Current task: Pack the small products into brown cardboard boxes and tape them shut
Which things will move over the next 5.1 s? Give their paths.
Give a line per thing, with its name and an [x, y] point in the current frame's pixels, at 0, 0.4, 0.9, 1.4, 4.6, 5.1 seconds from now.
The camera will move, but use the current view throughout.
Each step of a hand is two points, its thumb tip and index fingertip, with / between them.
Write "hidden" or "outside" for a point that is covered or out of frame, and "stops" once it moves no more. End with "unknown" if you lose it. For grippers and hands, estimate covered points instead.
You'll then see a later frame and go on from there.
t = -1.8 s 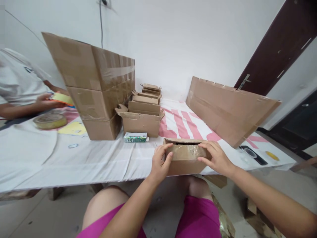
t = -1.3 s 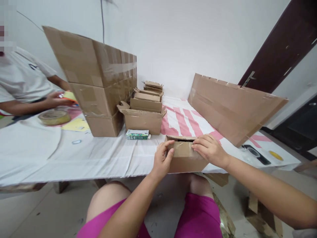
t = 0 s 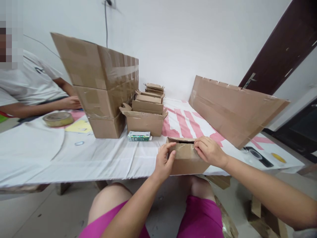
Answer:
small brown cardboard box with notched flaps: [186, 157] [187, 157] [187, 158] [187, 157] [198, 159] [197, 157]
green utility knife: hidden hidden [220, 166] [220, 166] hidden [214, 151]
left hand: [174, 151]/[175, 144] [174, 151]/[175, 144] [174, 151]/[175, 144] [174, 151]/[174, 143] [178, 163]/[178, 152] [178, 162]/[179, 152]
right hand: [197, 148]/[194, 149] [197, 145]/[196, 148] [196, 148]/[195, 148] [197, 138]/[198, 140] [217, 156]/[213, 150] [212, 148]/[211, 150]

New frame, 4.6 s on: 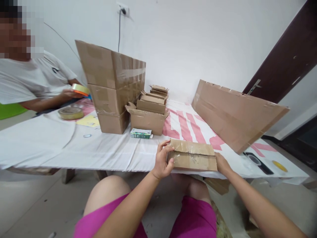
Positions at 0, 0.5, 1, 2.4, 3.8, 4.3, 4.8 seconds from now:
small brown cardboard box with notched flaps: [192, 157] [192, 155] [191, 155] [191, 153] [192, 151] stops
green utility knife: hidden [207, 149] [204, 151] [218, 158] [239, 170] [235, 199] [231, 220]
left hand: [173, 159]/[174, 149] [173, 158]/[175, 149] [173, 158]/[174, 148] [175, 157]/[177, 147] [174, 154]/[176, 145] [176, 153]/[176, 145] [175, 148]/[175, 137]
right hand: [214, 158]/[210, 152] [207, 148]/[206, 150] [205, 150]/[205, 151] [198, 142]/[201, 144] [234, 155]/[234, 160] unknown

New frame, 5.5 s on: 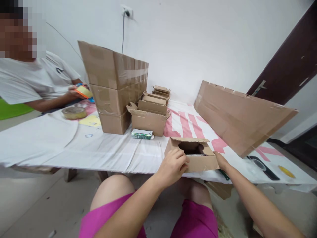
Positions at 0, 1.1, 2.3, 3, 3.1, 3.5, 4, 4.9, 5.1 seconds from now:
small brown cardboard box with notched flaps: [192, 155] [192, 157] [197, 161] [188, 154] [180, 144] [166, 132] [169, 138] [168, 141] [157, 137]
blue and white snack packet: [195, 155] [195, 155] [198, 146] [233, 137] [235, 137] [203, 154] [195, 164] stops
small blue and white sticker: hidden hidden hidden hidden hidden [187, 130] [192, 142] [208, 151] [209, 162]
left hand: [188, 163]/[188, 164] [185, 168]/[189, 162] [172, 169]/[173, 139] [162, 163]/[162, 135] [160, 157]/[158, 135] [146, 138]/[152, 136] [151, 140]/[155, 138] [150, 140]/[151, 139] [136, 140]/[139, 132]
right hand: [210, 155]/[211, 152] [195, 159]/[194, 139] [213, 142]/[209, 144] [251, 147]/[250, 145] [249, 148]/[249, 147] [217, 154]/[214, 155] [207, 160]/[206, 155] [208, 152]/[210, 152] [210, 161]/[211, 160]

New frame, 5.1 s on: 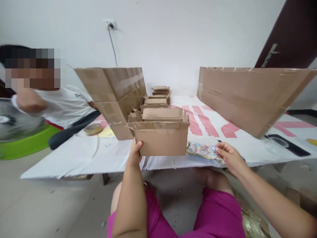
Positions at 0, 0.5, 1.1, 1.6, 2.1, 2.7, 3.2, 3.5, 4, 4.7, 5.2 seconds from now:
blue and white snack packet: [204, 152] [204, 152] [204, 152] [204, 152] [204, 152] [204, 152] [203, 152] [204, 149] [203, 121] [189, 149] [162, 150]
small blue and white sticker: [214, 149] [194, 169] [171, 171] [156, 170] hidden hidden hidden hidden hidden hidden hidden
left hand: [142, 141]/[144, 134] [147, 151]/[142, 151] [168, 175]/[167, 167] [154, 173]/[153, 168] [112, 129]/[110, 130] [111, 133]/[109, 131] [180, 160]/[185, 151] [186, 150]/[190, 147] [198, 122]/[191, 115] [180, 153]/[176, 148] [153, 154]/[139, 149]
right hand: [215, 148]/[217, 147] [194, 168]/[196, 167] [172, 171]/[175, 172] [161, 169]/[161, 171] [171, 168]/[170, 169] [174, 169]/[171, 170] [213, 164]/[215, 147] [212, 153]/[211, 147] [215, 116]/[214, 117] [198, 154]/[194, 143] [171, 152]/[173, 141]

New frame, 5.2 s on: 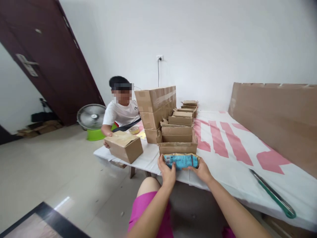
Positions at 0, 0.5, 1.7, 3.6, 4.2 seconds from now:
blue and white snack packet: [181, 161] [181, 159] [180, 154] [181, 155] [178, 149]
taped brown cardboard box: [124, 146] [124, 146] [124, 146] [136, 151] [187, 179]
left hand: [172, 162]/[162, 155] [175, 160]/[164, 150] [176, 155]/[173, 148] [118, 148]/[118, 149] [163, 158]/[166, 161]
right hand: [189, 166]/[192, 154] [189, 167]/[190, 156] [192, 165]/[193, 157] [194, 157]/[192, 159] [211, 166]/[205, 161]

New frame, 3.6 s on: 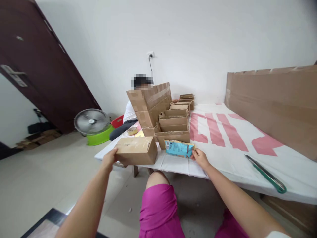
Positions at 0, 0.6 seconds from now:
taped brown cardboard box: [136, 150] [185, 170]
left hand: [118, 148]/[118, 149] [162, 154]/[165, 156]
right hand: [191, 150]/[190, 152] [208, 156]/[203, 152]

